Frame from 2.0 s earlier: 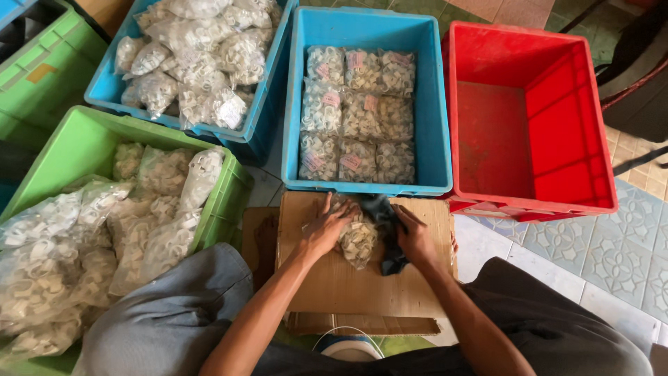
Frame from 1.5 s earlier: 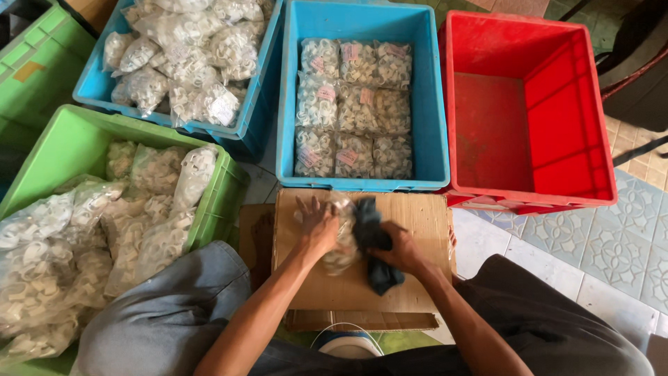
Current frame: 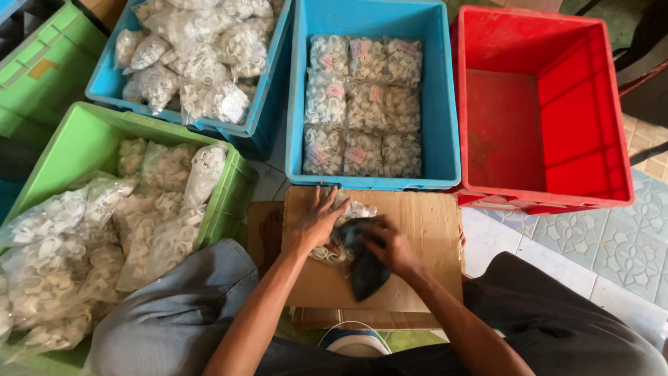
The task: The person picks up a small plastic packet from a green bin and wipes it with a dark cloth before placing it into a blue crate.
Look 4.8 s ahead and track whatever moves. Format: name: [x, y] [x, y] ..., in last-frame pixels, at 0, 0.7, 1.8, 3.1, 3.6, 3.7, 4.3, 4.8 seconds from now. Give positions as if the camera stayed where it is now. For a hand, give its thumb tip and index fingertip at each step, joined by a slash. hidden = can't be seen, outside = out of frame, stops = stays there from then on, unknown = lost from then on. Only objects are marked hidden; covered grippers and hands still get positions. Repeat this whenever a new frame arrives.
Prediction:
clear packet of white plastic clips: [336, 232] [346, 229] [341, 234] [346, 245] [347, 240] stops
dark cloth: [363, 259] [385, 230] [367, 240] [373, 236] [391, 254] [406, 243] stops
left hand: [330, 252]/[355, 206] [331, 245]/[354, 219] [327, 228]/[334, 207] [344, 267]/[362, 215] [341, 236]/[347, 215] [345, 238]/[340, 214] [369, 212]/[347, 202] [352, 263]/[325, 219]
right hand: [363, 247]/[359, 232] [387, 233]/[393, 208] [373, 239]/[368, 221] [376, 232]/[377, 218] [392, 254]/[388, 224] [367, 250]/[365, 235] [355, 255]/[365, 237] [363, 284]/[363, 224]

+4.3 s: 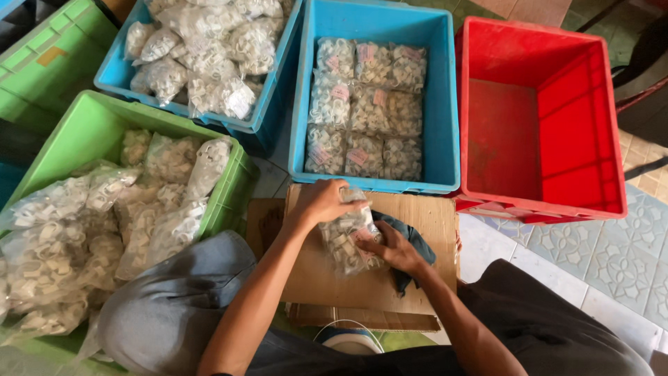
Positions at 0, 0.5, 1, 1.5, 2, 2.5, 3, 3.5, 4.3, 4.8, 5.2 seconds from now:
clear packet of white plastic clips: [350, 232] [348, 236] [351, 233] [381, 194] [414, 117] [414, 105] [411, 109] stops
left hand: [369, 210]/[348, 200] [350, 262]/[325, 217] [351, 265]/[337, 233] [378, 230]/[356, 171] [413, 152]/[408, 90] [412, 130]/[410, 86] [407, 113]/[409, 102] [389, 122]/[385, 118] [280, 157]/[270, 123] [232, 189]/[191, 156] [213, 185]/[195, 165]
right hand: [354, 253]/[363, 236] [360, 281]/[362, 222] [362, 277]/[363, 216] [394, 230]/[404, 166] [413, 142]/[439, 89] [416, 112]/[431, 62] [401, 122]/[407, 86] [385, 137]/[402, 113] [268, 156]/[240, 116] [225, 179]/[186, 153] [205, 178]/[174, 169]

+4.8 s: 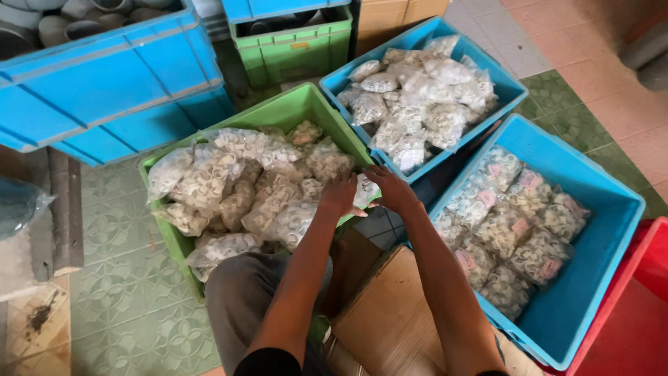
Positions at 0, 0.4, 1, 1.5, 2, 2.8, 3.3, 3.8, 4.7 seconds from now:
dark cloth: [464, 371] [464, 371] [464, 371] [464, 371] [464, 371] [466, 360] [495, 339] [413, 347] [451, 343]
clear packet of white plastic clips: [362, 191] [356, 193] [371, 184] [447, 275] [444, 312] [438, 322] [441, 326] [447, 322] [434, 325]
left hand: [369, 222]/[356, 178] [356, 208]/[352, 184] [365, 196]/[371, 178] [446, 282]/[454, 276] [444, 312]/[470, 315] [411, 350]/[454, 323] [436, 356]/[451, 308] [404, 331]/[454, 317] [419, 353]/[455, 317]
right hand: [370, 212]/[359, 175] [355, 200]/[339, 179] [375, 189]/[365, 180] [463, 285]/[457, 275] [465, 335]/[465, 313] outside/[474, 339] [499, 337]/[519, 325] [415, 373]/[423, 347] [473, 361]/[475, 334]

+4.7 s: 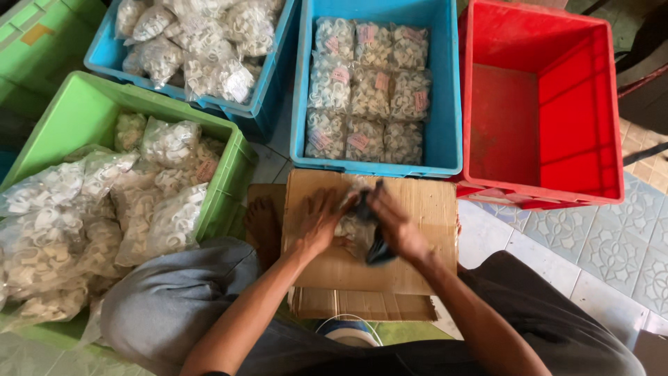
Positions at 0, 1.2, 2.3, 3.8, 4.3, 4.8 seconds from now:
dark cloth: [374, 221] [348, 229] [363, 238] [379, 221] [372, 239] [368, 228]
clear packet of white plastic clips: [357, 217] [366, 208] [360, 210] [353, 213] [354, 214] [344, 213]
left hand: [350, 249]/[358, 201] [325, 226]/[333, 203] [330, 228]/[333, 222] [351, 253]/[349, 197] [354, 238]/[348, 195] [349, 241]/[345, 196]
right hand: [384, 226]/[371, 205] [340, 259]/[333, 234] [346, 268]/[330, 254] [374, 196]/[381, 186] [371, 240]/[390, 221] [360, 239]/[366, 212]

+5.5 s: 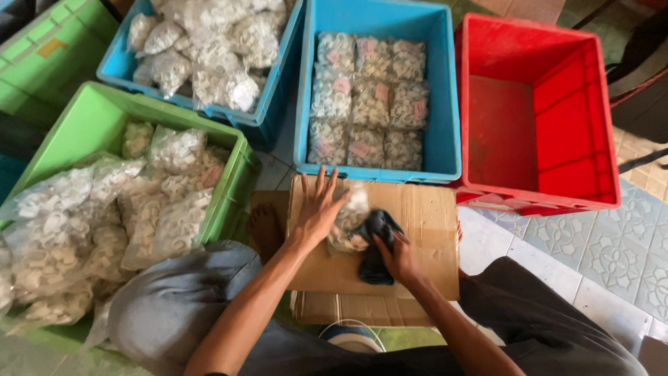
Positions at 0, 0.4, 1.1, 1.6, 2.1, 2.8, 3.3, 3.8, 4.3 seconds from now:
dark cloth: [379, 245] [382, 252] [370, 255] [374, 242] [373, 227] [379, 230] [398, 250] [394, 255] [392, 270]
clear packet of white plastic clips: [351, 221] [355, 216] [355, 215] [345, 227] [345, 237] [347, 236] [353, 224] stops
left hand: [335, 242]/[350, 200] [341, 259]/[351, 211] [341, 255]/[353, 209] [352, 244]/[351, 216] [341, 252]/[344, 222] [356, 254]/[346, 220] [351, 262]/[360, 209] stops
right hand: [373, 245]/[379, 235] [367, 253]/[371, 229] [360, 267]/[357, 241] [364, 279]/[359, 250] [355, 228]/[359, 214] [362, 207]/[369, 199] [372, 245]/[363, 235] [368, 265]/[358, 251] [360, 262]/[372, 249]

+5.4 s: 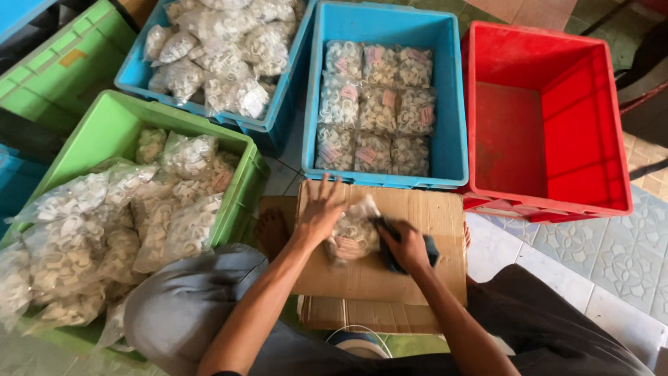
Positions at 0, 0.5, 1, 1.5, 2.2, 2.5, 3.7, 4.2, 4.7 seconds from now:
dark cloth: [408, 247] [417, 258] [417, 259] [414, 263] [413, 243] [407, 244] [385, 234] [388, 238] [378, 241]
clear packet of white plastic clips: [354, 231] [357, 237] [359, 236] [369, 236] [383, 225] [367, 230] [352, 228] [351, 228] [343, 225]
left hand: [337, 222]/[350, 211] [351, 260]/[364, 216] [355, 249]/[362, 220] [354, 256]/[357, 227] [382, 261]/[373, 231] [376, 228]/[374, 227] [346, 260]/[354, 203] [347, 265]/[357, 203] [350, 264]/[358, 205]
right hand: [379, 235]/[387, 229] [383, 238]/[378, 223] [377, 245]/[377, 234] [404, 242]/[402, 250] [429, 226]/[419, 222] [422, 221]/[418, 217] [372, 209]/[371, 192] [376, 222]/[375, 209] [360, 248]/[351, 228]

